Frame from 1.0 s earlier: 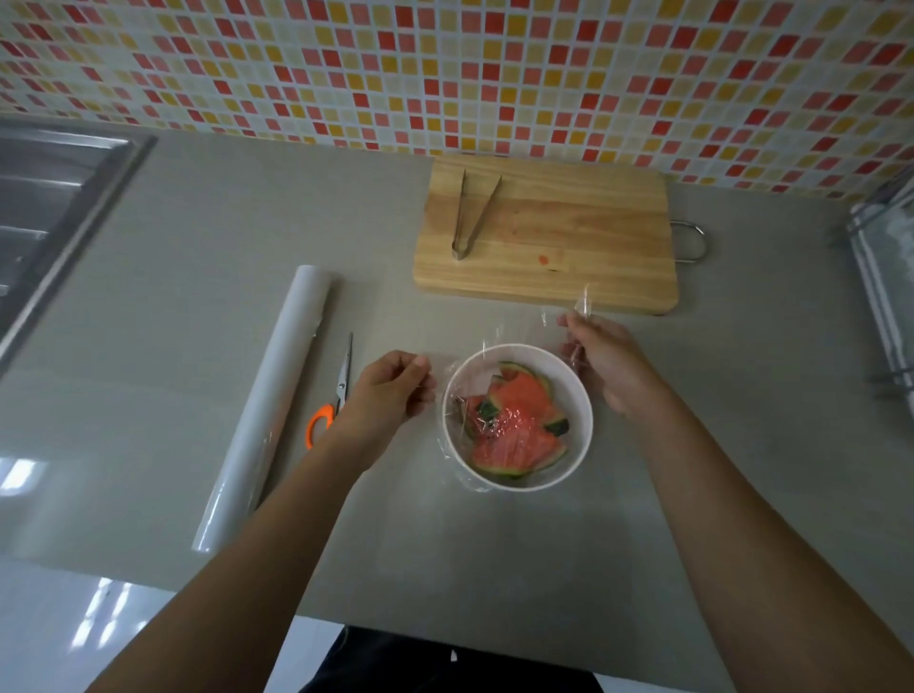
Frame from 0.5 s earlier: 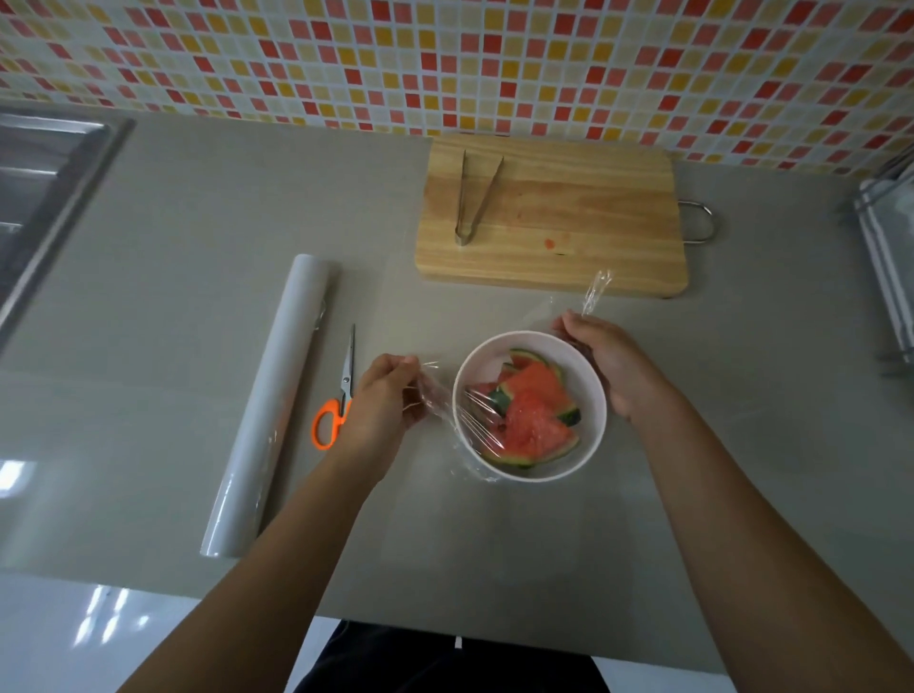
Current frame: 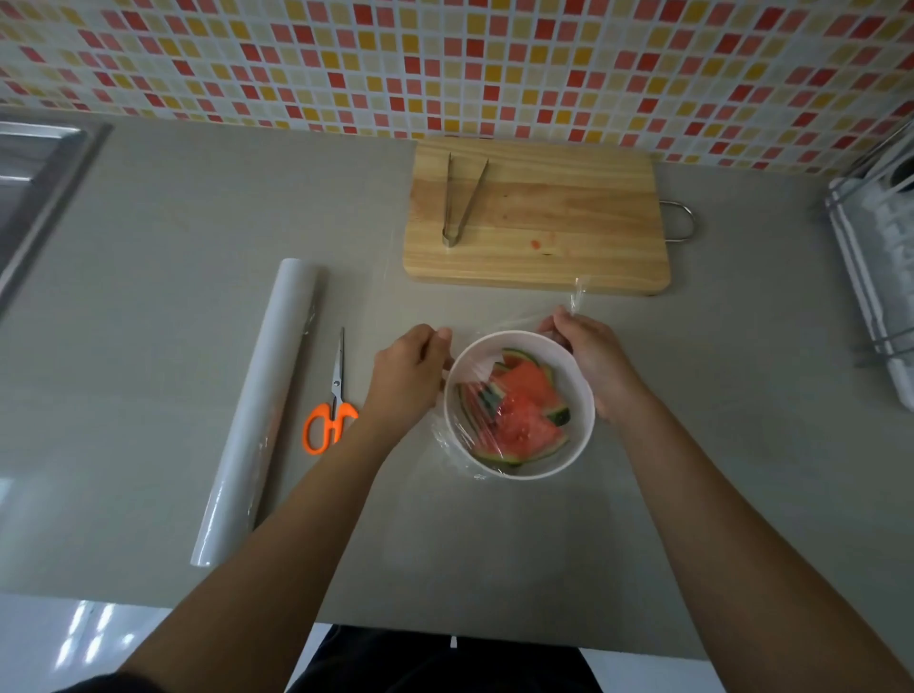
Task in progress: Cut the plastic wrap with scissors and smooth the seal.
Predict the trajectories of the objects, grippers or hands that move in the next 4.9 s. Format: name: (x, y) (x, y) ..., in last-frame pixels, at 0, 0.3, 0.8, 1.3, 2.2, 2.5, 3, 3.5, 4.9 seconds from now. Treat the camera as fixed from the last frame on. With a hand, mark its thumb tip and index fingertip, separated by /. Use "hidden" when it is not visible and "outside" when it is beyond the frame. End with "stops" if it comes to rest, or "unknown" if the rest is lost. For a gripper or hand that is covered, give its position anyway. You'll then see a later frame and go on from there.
left hand: (441, 327)/(444, 362) (447, 315)/(448, 353) (441, 317)/(439, 352) (438, 323)/(446, 355) (457, 353)/(472, 341) (452, 349)/(471, 338) (455, 359)/(476, 347) (480, 355)/(479, 352) (424, 349)/(465, 342)
right hand: (551, 307)/(535, 334) (569, 318)/(539, 343) (578, 309)/(548, 330) (581, 319)/(556, 330) (625, 372)/(616, 367) (598, 354)/(578, 325) (608, 354)/(551, 345) (604, 354)/(550, 369) (600, 321)/(522, 333)

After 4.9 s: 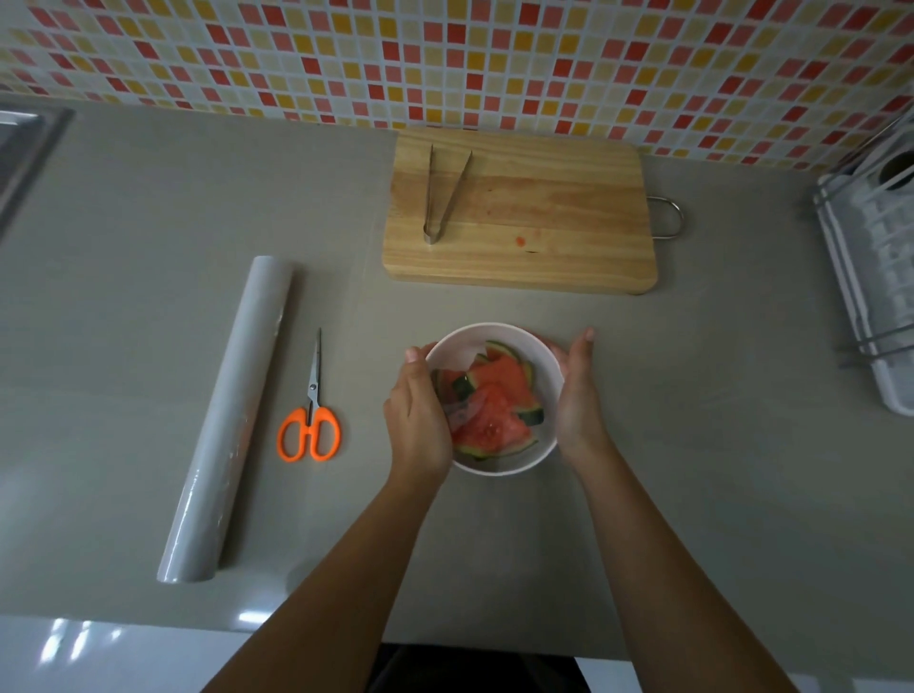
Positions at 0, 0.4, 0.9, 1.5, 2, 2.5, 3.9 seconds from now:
white bowl of watermelon slices: (493, 399) (475, 396) (480, 391) (487, 391) (490, 389) (488, 389) (494, 365)
clear plastic wrap sheet: (493, 399) (474, 397) (479, 391) (486, 392) (490, 390) (488, 390) (494, 365)
left hand: (402, 353)/(445, 345) (381, 355)/(425, 350) (383, 342)/(420, 354) (389, 367)/(402, 346) (400, 360)/(430, 337) (391, 405)/(407, 368) (401, 326)/(425, 317)
right hand: (584, 324)/(505, 336) (568, 310)/(503, 366) (582, 327)/(553, 386) (581, 328)/(517, 365) (577, 336)/(524, 318) (589, 310)/(548, 288) (583, 324)/(584, 304)

